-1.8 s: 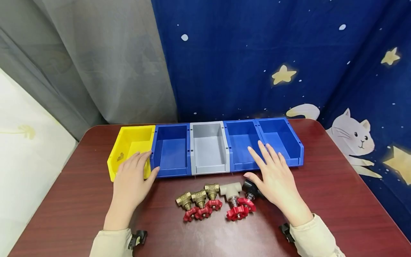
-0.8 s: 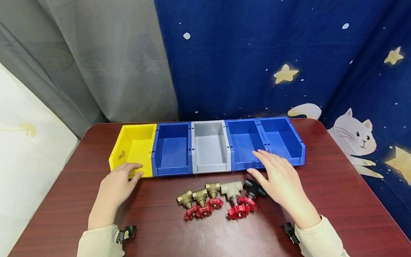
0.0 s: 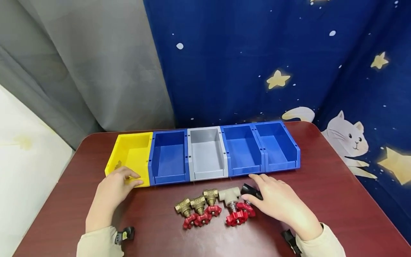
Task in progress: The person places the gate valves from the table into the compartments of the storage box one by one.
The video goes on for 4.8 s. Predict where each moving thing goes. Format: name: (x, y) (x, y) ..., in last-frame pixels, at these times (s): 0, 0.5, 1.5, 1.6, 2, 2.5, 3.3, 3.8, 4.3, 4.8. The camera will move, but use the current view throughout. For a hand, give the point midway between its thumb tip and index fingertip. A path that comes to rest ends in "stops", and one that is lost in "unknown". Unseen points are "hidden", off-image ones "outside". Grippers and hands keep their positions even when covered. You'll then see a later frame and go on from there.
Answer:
black gate valve with red handwheel: (247, 201) (246, 201) (247, 200) (248, 200) (246, 199) (252, 199) (271, 178) (282, 160) (284, 149) (278, 146)
right hand: (243, 187) (242, 198) (245, 200) (243, 199) (242, 197) (245, 199) (263, 176) (275, 158) (276, 148) (271, 144)

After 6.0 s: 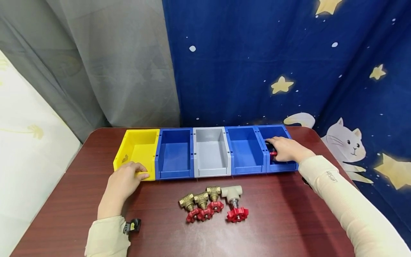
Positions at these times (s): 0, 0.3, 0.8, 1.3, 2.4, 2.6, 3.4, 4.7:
right hand: (267, 148) (267, 148) (266, 149) (271, 149) (264, 166) (259, 171) (240, 192) (223, 205)

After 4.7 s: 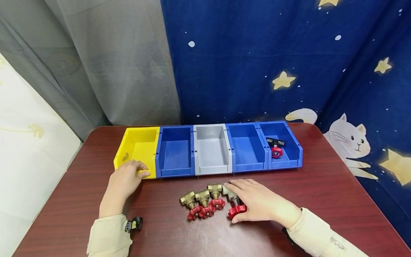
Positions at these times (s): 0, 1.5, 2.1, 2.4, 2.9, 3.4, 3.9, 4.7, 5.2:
white gate valve with red handwheel: (235, 201) (234, 202) (239, 202) (243, 198) (247, 183) (253, 166) (255, 153) (245, 148) (242, 147)
right hand: (224, 203) (226, 204) (230, 204) (235, 199) (238, 184) (244, 167) (248, 155) (238, 149) (235, 148)

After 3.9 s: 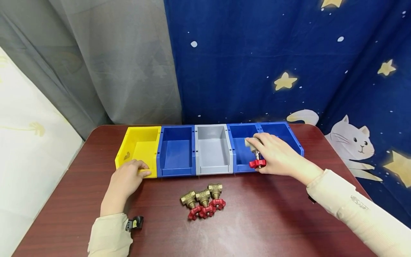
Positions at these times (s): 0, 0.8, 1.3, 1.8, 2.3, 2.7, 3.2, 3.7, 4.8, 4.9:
white gate valve with red handwheel: (256, 153) (246, 148) (243, 148) (241, 149) (241, 149) (241, 149) (240, 149) (243, 151) stops
right hand: (249, 156) (239, 149) (237, 149) (235, 150) (235, 150) (235, 151) (233, 152) (235, 152) stops

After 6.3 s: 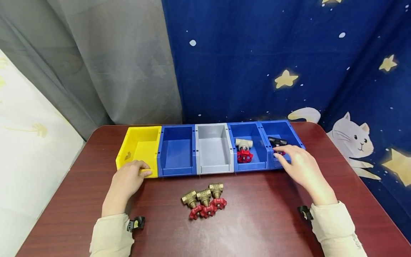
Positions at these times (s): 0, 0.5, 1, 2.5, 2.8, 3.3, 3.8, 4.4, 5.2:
left hand: (145, 172) (145, 172) (145, 171) (155, 170) (168, 180) (189, 196) (195, 202) (195, 205) (191, 204)
right hand: (272, 153) (278, 153) (274, 162) stops

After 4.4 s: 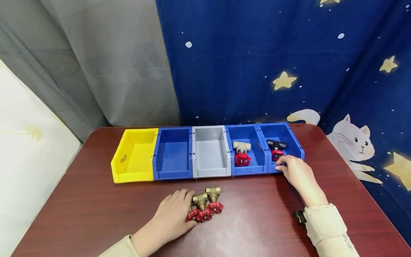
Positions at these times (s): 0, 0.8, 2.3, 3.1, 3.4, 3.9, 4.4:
brass gate valve with red handwheel: (191, 207) (189, 208) (190, 188) (209, 174) (211, 165) (211, 159) (212, 155)
left hand: (191, 209) (186, 208) (190, 187) (208, 173) (209, 164) (209, 158) (210, 154)

